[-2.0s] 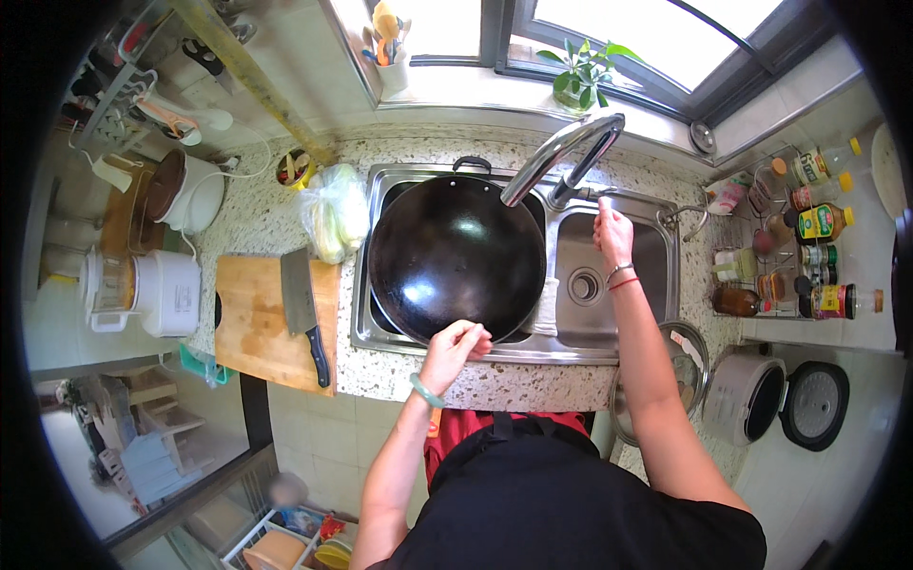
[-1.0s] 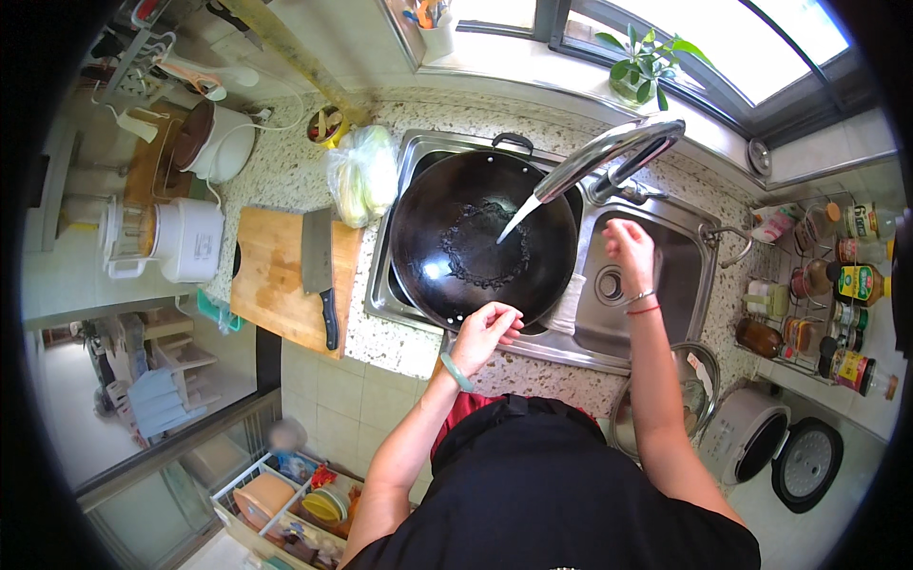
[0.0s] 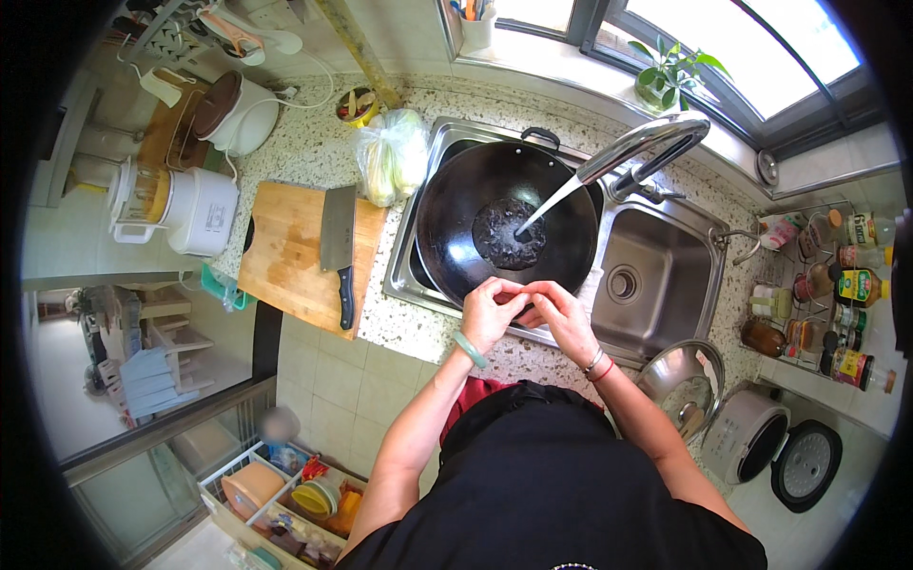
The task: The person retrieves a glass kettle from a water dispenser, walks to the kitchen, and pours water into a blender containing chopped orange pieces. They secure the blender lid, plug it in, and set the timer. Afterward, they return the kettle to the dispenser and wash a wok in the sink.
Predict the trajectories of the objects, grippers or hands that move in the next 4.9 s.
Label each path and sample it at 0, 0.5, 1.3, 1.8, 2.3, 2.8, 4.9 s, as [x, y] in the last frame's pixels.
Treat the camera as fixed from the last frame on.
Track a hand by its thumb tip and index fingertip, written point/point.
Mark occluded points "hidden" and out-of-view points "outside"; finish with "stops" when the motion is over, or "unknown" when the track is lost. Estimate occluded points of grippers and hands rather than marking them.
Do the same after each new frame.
left hand: [525, 295]/[521, 291] [444, 288]/[443, 289] [437, 271]/[435, 279] [499, 276]/[508, 268] [518, 288]/[525, 281] stops
right hand: [536, 296]/[524, 292] [476, 307]/[471, 284] [511, 291]/[505, 288] [546, 276]/[543, 270] [542, 280]/[540, 272] [551, 276]/[544, 272] unknown

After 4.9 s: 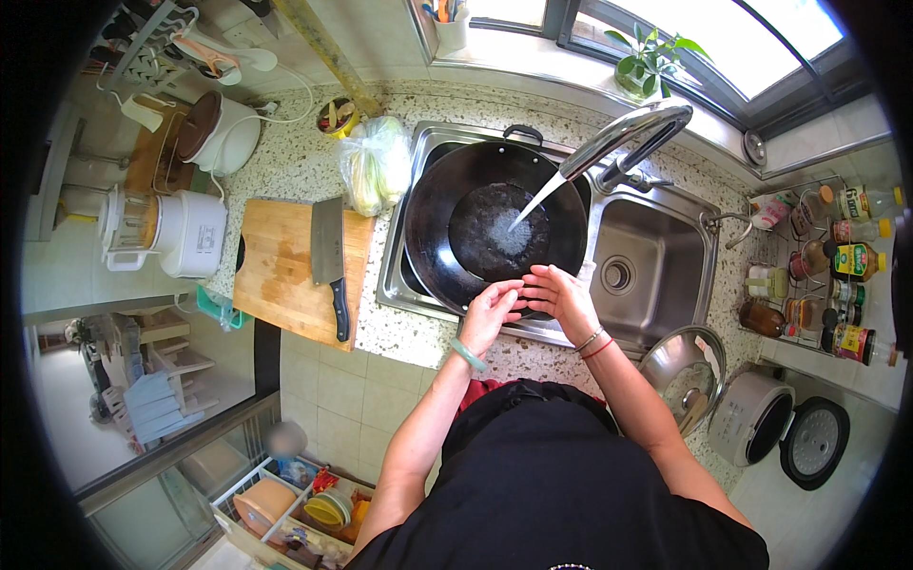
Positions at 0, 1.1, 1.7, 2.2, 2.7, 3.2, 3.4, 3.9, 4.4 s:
left hand: [515, 291]/[521, 283] [518, 292]/[525, 285] [518, 284]/[527, 278] [539, 285]/[544, 275] [570, 254]/[562, 235] [617, 251]/[605, 229] [624, 252]/[610, 226] [604, 257]/[590, 232] [645, 237]/[630, 210]

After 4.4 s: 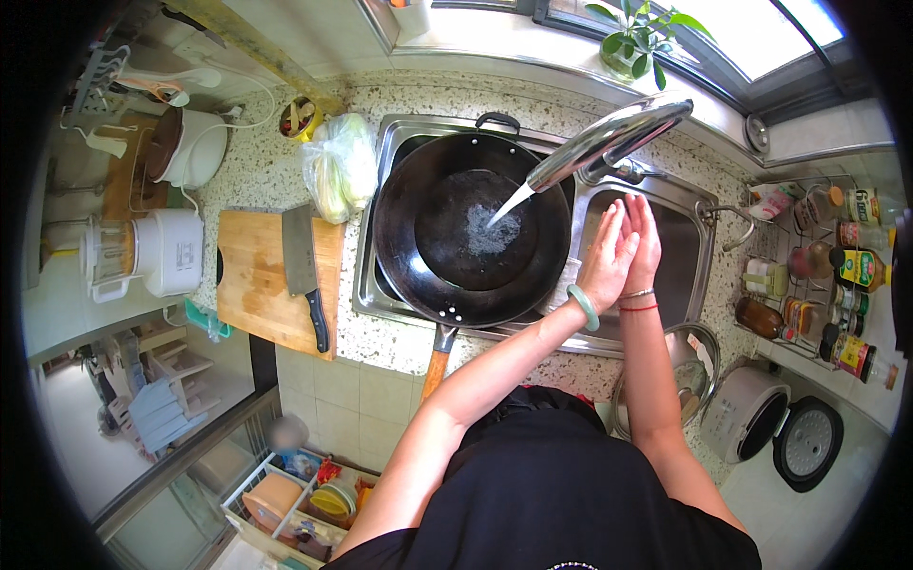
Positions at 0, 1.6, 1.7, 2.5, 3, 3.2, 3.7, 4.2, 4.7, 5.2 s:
left hand: [635, 237]/[618, 205] [588, 254]/[583, 235] [588, 254]/[583, 235] [623, 245]/[615, 221] [639, 233]/[626, 209] [643, 228]/[629, 204] [643, 229]/[630, 205] [638, 233]/[627, 209] [579, 252]/[581, 238] [487, 201]/[500, 196]
right hand: [650, 210]/[639, 194] [604, 223]/[586, 211] [604, 224]/[586, 211] [642, 217]/[631, 202] [668, 190]/[667, 180] [671, 183]/[667, 172] [670, 183]/[669, 171] [668, 183]/[667, 169] [629, 218]/[624, 202] [508, 306]/[496, 290]

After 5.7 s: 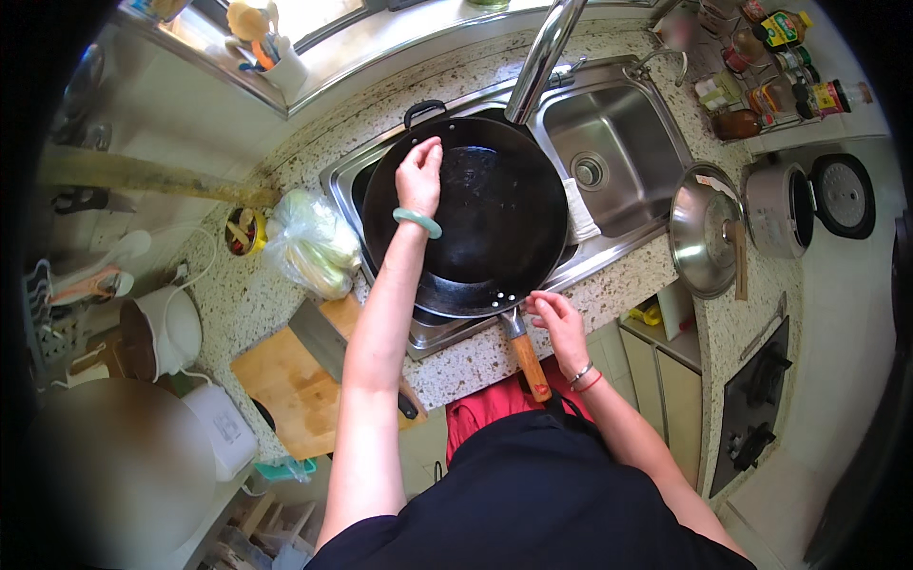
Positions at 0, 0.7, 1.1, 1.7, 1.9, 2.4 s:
black wok with wooden handle: [465, 215] [465, 215] [465, 215] [465, 215] [465, 215] [504, 271]
left hand: [438, 147]/[439, 141] [420, 116]/[418, 107] [421, 115]/[419, 106] [404, 114]/[400, 104] [397, 114]/[393, 103] [431, 137]/[429, 123]
right hand: [539, 299]/[532, 293] [500, 337]/[511, 352] [499, 348]/[509, 359] [517, 353]/[528, 361] [518, 364]/[530, 371] [544, 413]/[556, 419]

